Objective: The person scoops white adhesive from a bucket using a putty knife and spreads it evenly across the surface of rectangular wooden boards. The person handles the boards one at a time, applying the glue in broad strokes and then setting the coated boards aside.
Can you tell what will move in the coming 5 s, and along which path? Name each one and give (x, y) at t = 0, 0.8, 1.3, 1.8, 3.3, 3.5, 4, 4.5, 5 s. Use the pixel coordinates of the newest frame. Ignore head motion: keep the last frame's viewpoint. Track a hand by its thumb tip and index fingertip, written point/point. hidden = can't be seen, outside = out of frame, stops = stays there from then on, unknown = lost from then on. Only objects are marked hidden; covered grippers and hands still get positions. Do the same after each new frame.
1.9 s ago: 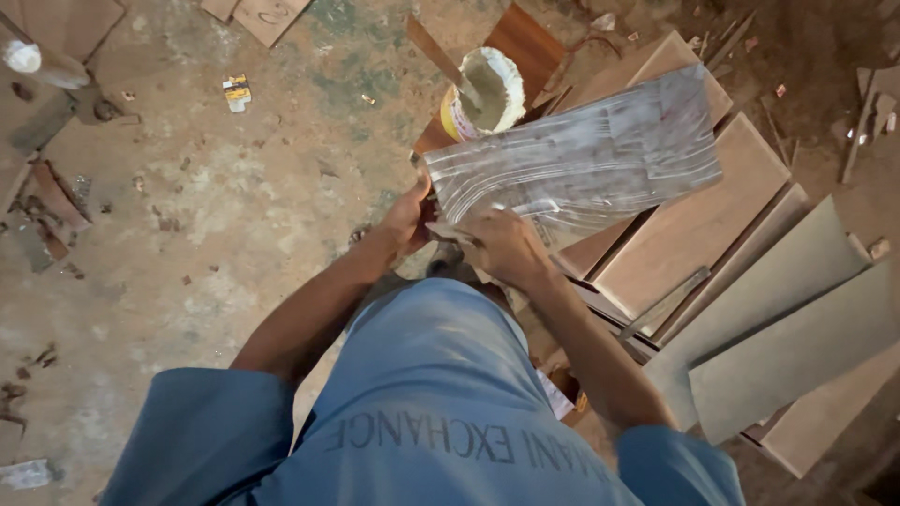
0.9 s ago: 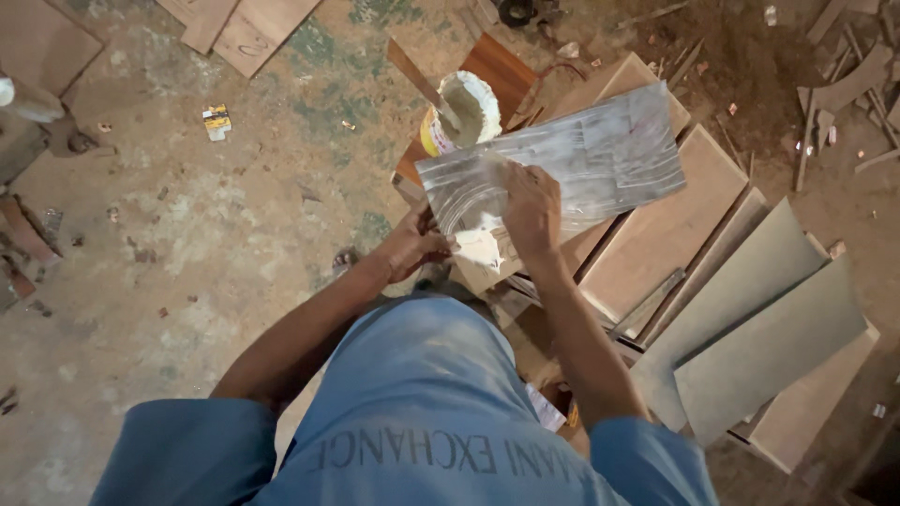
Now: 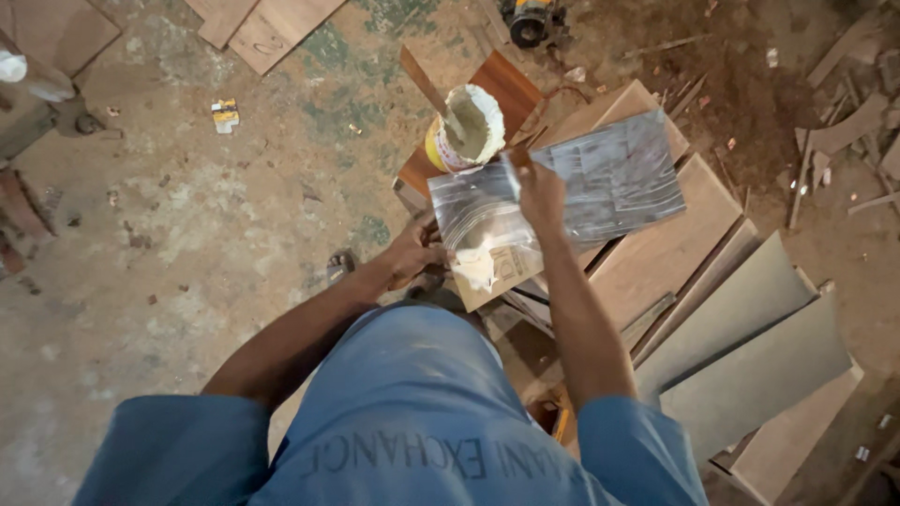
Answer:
glue-streaked grey laminate sheet: (565, 194) (572, 192) (577, 191) (585, 194) (550, 203) (546, 198) (537, 210) (526, 221) (524, 232)
flat square glue spreader: (515, 169) (453, 214) (474, 227) (464, 239) (631, 219) (613, 229) (551, 280) (541, 287) (624, 263)
left hand: (453, 258)/(456, 212) (463, 256)/(466, 218) (460, 255)/(467, 211) (459, 254)/(465, 224) (432, 235)/(439, 220) (426, 229)/(435, 219) (412, 242)/(419, 236) (401, 243)/(410, 234) (405, 243)/(413, 242)
right hand: (520, 169)/(522, 171) (467, 214)/(464, 203) (495, 224)/(477, 208) (492, 252)/(475, 238) (632, 225)/(626, 211) (621, 243)/(614, 225) (548, 277)/(548, 261) (529, 312)/(536, 292) (624, 269)/(619, 252)

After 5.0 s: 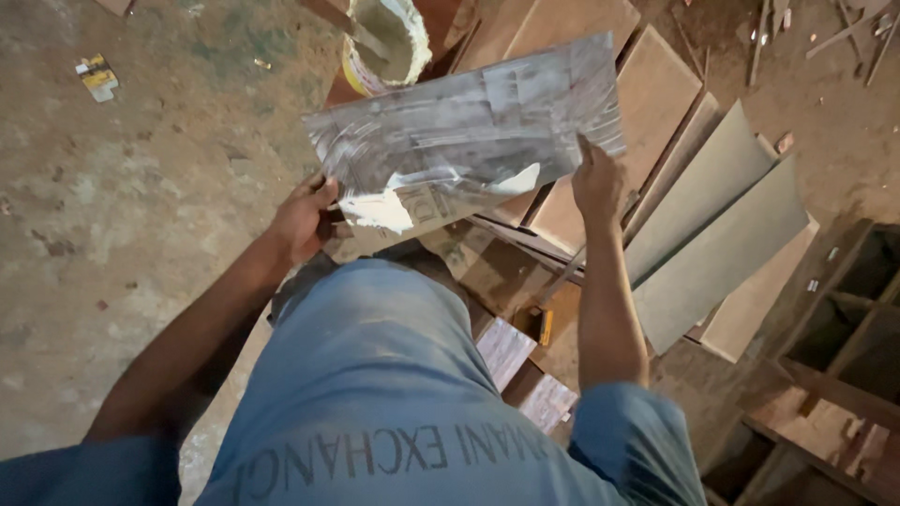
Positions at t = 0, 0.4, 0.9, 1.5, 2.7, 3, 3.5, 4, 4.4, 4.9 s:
glue-streaked grey laminate sheet: (471, 136) (469, 137) (472, 134) (479, 139) (484, 137) (493, 139) (501, 137) (512, 146) (512, 144) (511, 136)
flat square glue spreader: (585, 148) (517, 193) (481, 164) (469, 201) (475, 201) (422, 236) (482, 208) (413, 192) (452, 219) (519, 163)
left hand: (338, 180)/(348, 175) (335, 180)/(343, 177) (341, 180)/(349, 170) (339, 174)/(347, 160) (352, 163)/(364, 148) (364, 161)/(375, 149) (375, 162)/(377, 144) (387, 159)/(392, 146) (392, 157)/(396, 138) (395, 160)/(396, 140)
right hand: (586, 155)/(578, 136) (526, 198)/(515, 180) (497, 187)/(490, 167) (474, 204)/(465, 186) (492, 207)/(480, 189) (445, 238)/(439, 222) (490, 202)/(482, 193) (436, 195)/(425, 186) (452, 217)/(441, 196) (524, 170)/(516, 157)

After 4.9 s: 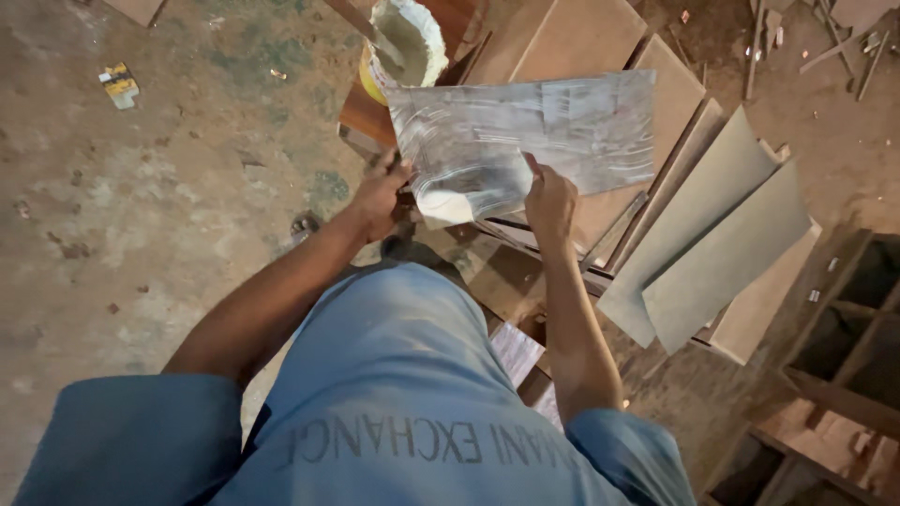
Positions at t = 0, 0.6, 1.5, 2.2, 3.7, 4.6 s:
glue-streaked grey laminate sheet: (525, 142) (530, 144) (529, 146) (538, 137) (575, 134) (682, 126)
flat square glue spreader: (532, 169) (497, 176) (459, 241) (452, 205) (469, 212) (561, 248)
left hand: (409, 163)/(411, 143) (412, 169)/(418, 149) (412, 157)/(416, 134) (418, 160)/(427, 148) (432, 154)/(434, 127) (457, 101)/(461, 68)
right hand: (536, 175)/(528, 162) (511, 177)/(505, 166) (474, 263)/(461, 248) (470, 215)/(465, 205) (476, 214)/(476, 199) (574, 260)/(572, 239)

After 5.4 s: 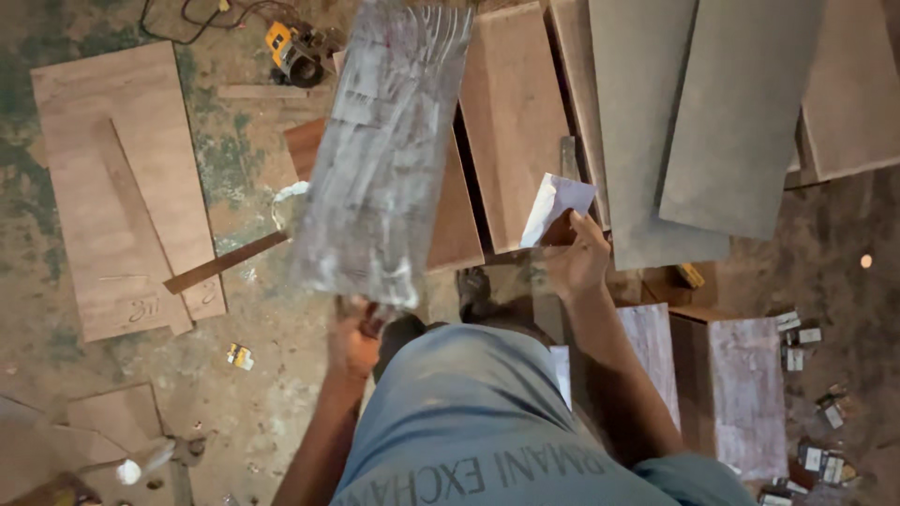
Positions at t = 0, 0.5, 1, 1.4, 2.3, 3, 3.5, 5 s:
glue-streaked grey laminate sheet: (382, 152) (484, 138) stops
flat square glue spreader: (558, 211) (599, 233) (634, 273) (670, 321) (640, 246) (644, 156) (716, 176) (484, 219)
grey-beige laminate sheet: (740, 105) (740, 105) (740, 105) (740, 105) (638, 90) (583, 155) (621, 99) (523, 132)
grey-beige laminate sheet: (636, 126) (636, 126) (636, 126) (636, 126) (636, 126) (636, 126) (636, 126) (656, 137)
left hand: (363, 302)/(350, 275) (428, 305)/(428, 292) (493, 263)/(498, 255) (592, 251)/(585, 240) (497, 129)/(495, 118) (503, 235)/(498, 251) (516, 234)/(524, 187) (438, 222)/(444, 227)
right hand: (575, 212)/(564, 202) (614, 242)/(603, 240) (650, 281)/(639, 288) (688, 333)/(683, 332) (661, 257)/(653, 266) (659, 174)/(660, 158) (725, 209)/(734, 192) (646, 253)/(646, 253)

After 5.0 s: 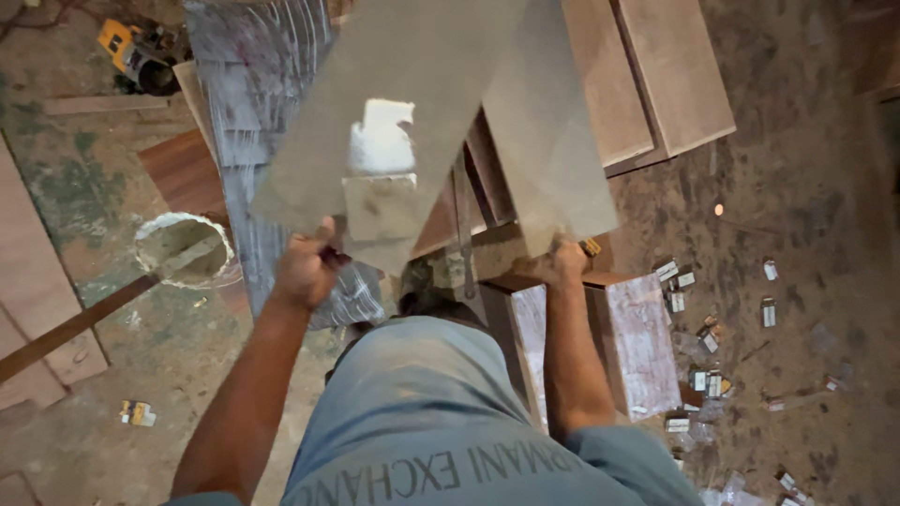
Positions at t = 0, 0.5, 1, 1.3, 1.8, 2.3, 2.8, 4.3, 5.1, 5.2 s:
flat square glue spreader: (381, 207) (354, 190) (335, 191) (343, 191) (385, 195) (432, 211) (458, 209) (460, 111) (426, 156) (448, 78)
grey-beige laminate sheet: (387, 112) (329, 118) (291, 136) (296, 133) (353, 93) (412, 94) (451, 88) (442, 128) (450, 130) (442, 134)
grey-beige laminate sheet: (546, 112) (601, 94) (580, 115) stops
steel ruler: (463, 225) (463, 225) (480, 202) (434, 167) (386, 157) (342, 148) stops
left hand: (330, 213)/(338, 218) (303, 212)/(315, 201) (288, 224)/(292, 219) (296, 226)/(298, 213) (337, 222)/(337, 204) (389, 236)/(395, 231) (412, 225)/(428, 225) (440, 225)/(437, 209) (446, 233)/(440, 217) (440, 234)/(427, 213)
right hand: (558, 228)/(559, 229) (634, 178)/(638, 179) (478, 257)/(478, 256) (459, 214)/(455, 215) (456, 221)/(444, 198) (474, 203)/(463, 181) (475, 251)/(451, 210) (473, 109)/(462, 104) (441, 147)/(430, 144) (450, 71)/(448, 72)

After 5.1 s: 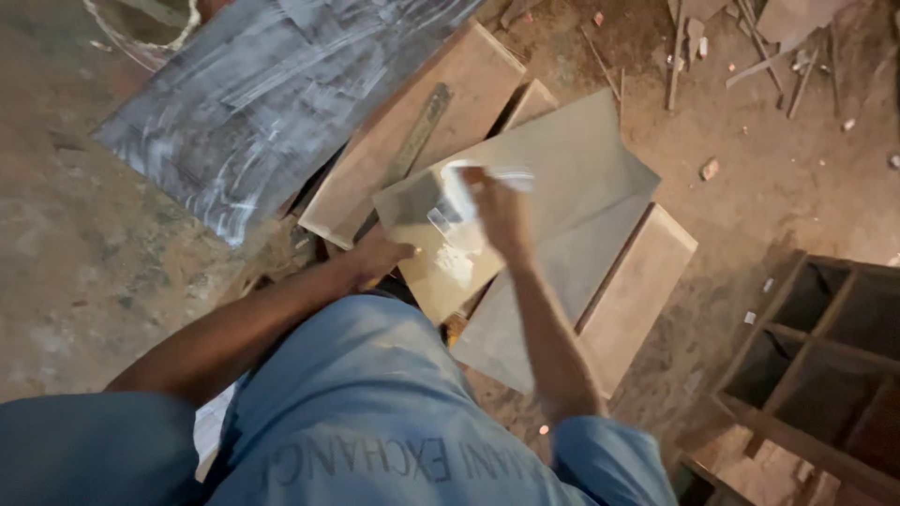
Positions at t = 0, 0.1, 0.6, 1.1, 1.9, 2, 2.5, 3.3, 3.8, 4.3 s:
flat square glue spreader: (461, 183) (526, 150) (425, 168) (460, 180) (494, 145) (458, 144) (432, 216) (394, 160) (379, 185) (397, 180)
grey-beige laminate sheet: (517, 194) (515, 193) (516, 190) (514, 194) (515, 192) (515, 186) (513, 194) (522, 178) (518, 179) (527, 173)
left hand: (419, 250)/(423, 232) (417, 248)/(419, 221) (420, 245)/(424, 228) (416, 248)/(420, 224) (413, 252)/(420, 230) (419, 253)/(426, 238) (408, 240)/(412, 215) (420, 233)/(414, 203) (432, 230)/(428, 216) (428, 227)/(422, 208)
right hand: (479, 189)/(471, 177) (534, 149)/(527, 146) (447, 164)/(448, 162) (462, 188)/(451, 173) (500, 137)/(502, 136) (462, 141)/(466, 145) (447, 219)/(437, 207) (411, 161)/(408, 155) (411, 229)/(400, 190) (424, 186)/(413, 170)

